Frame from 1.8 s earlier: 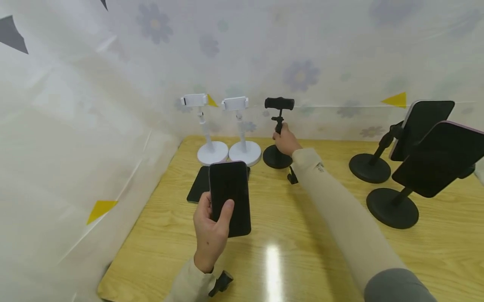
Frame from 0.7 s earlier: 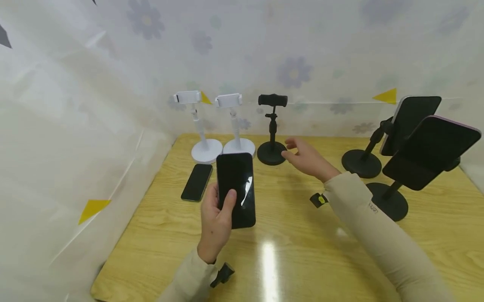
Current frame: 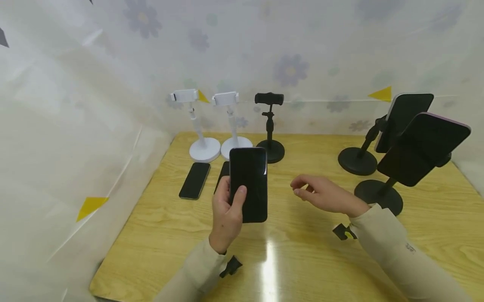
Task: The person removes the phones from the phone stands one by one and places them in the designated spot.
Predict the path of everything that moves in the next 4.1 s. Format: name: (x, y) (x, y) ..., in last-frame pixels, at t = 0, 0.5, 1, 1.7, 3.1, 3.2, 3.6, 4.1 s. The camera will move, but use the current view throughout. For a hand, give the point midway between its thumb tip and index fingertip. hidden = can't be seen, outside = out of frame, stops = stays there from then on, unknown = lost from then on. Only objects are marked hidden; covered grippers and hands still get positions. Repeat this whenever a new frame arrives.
black smartphone: (249, 185) (261, 177) (265, 180) (264, 181) (267, 180) stops
left hand: (245, 183) (256, 174) (260, 175) (260, 179) (264, 181) (263, 180) (260, 169) (266, 165)
right hand: (294, 190) (306, 196) (307, 199) (310, 203) (309, 208) (309, 208) (314, 206) (337, 210)

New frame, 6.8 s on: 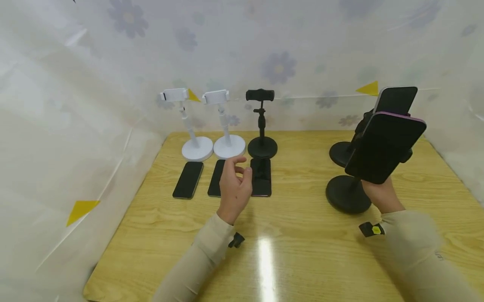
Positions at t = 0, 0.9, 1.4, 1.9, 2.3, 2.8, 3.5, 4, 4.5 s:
purple-edged smartphone: (384, 148) (299, 179) (296, 180) (293, 180) (293, 180) (294, 180) (289, 178) stops
black phone stand: (352, 187) (287, 217) stops
left hand: (249, 163) (244, 161) (237, 158) (248, 167) (265, 173) (278, 174) (278, 169) stops
right hand: (359, 165) (291, 192) unknown

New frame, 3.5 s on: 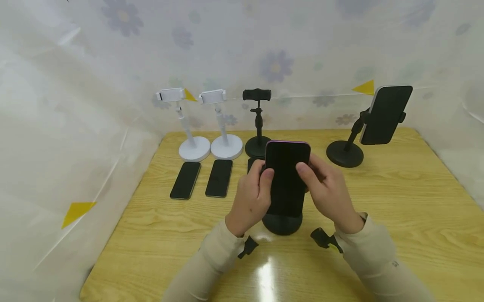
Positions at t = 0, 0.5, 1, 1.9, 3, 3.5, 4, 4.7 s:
right hand: (297, 165) (298, 164) (295, 163) (290, 158) (286, 159) (288, 159) (287, 159) (292, 158)

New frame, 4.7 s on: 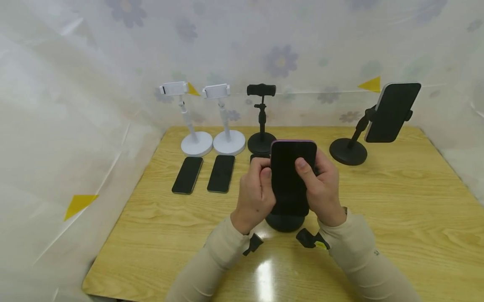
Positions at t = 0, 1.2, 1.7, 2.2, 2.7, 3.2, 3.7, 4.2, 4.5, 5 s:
purple-edged smartphone: (292, 178) (294, 179) (295, 180) (295, 180) (295, 181) (294, 181) (291, 182) (274, 173) (262, 167) (258, 170)
left hand: (275, 165) (276, 164) (276, 165) (276, 164) (275, 165) (285, 186) (286, 193) (272, 186) (262, 180) (258, 179)
right hand: (297, 154) (299, 156) (299, 158) (300, 160) (299, 160) (300, 157) (295, 159) (307, 157) (317, 155) (311, 177)

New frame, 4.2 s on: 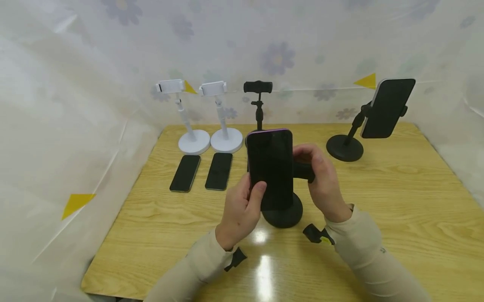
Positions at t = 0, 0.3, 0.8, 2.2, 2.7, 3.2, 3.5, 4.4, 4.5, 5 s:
purple-edged smartphone: (271, 169) (259, 164) (255, 167) (239, 169) (239, 170) (240, 172) (237, 173) (255, 167) (257, 169) (275, 171)
black phone stand: (284, 211) (284, 211) (284, 211) (289, 164) (293, 141) (293, 134) stops
left hand: (269, 182) (260, 177) (255, 175) (240, 179) (239, 179) (240, 181) (237, 183) (254, 174) (256, 175) (274, 181)
right hand: (303, 153) (314, 151) (308, 174) (293, 144) (297, 118) (295, 111) (295, 111) (297, 135) (295, 145) (295, 179)

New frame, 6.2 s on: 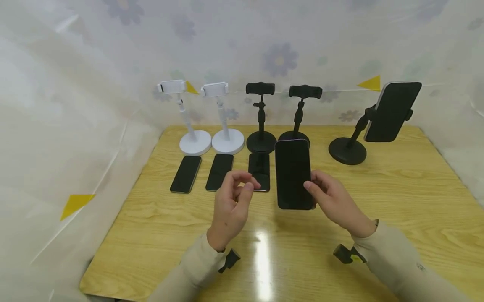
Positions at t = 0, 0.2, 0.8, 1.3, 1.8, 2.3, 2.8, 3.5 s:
left hand: (254, 182) (260, 188) (265, 190) (267, 189) (264, 189) (262, 190) (263, 192) (265, 193)
right hand: (306, 184) (308, 182) (308, 183) (307, 180) (307, 177) (307, 175) (308, 175) (316, 169)

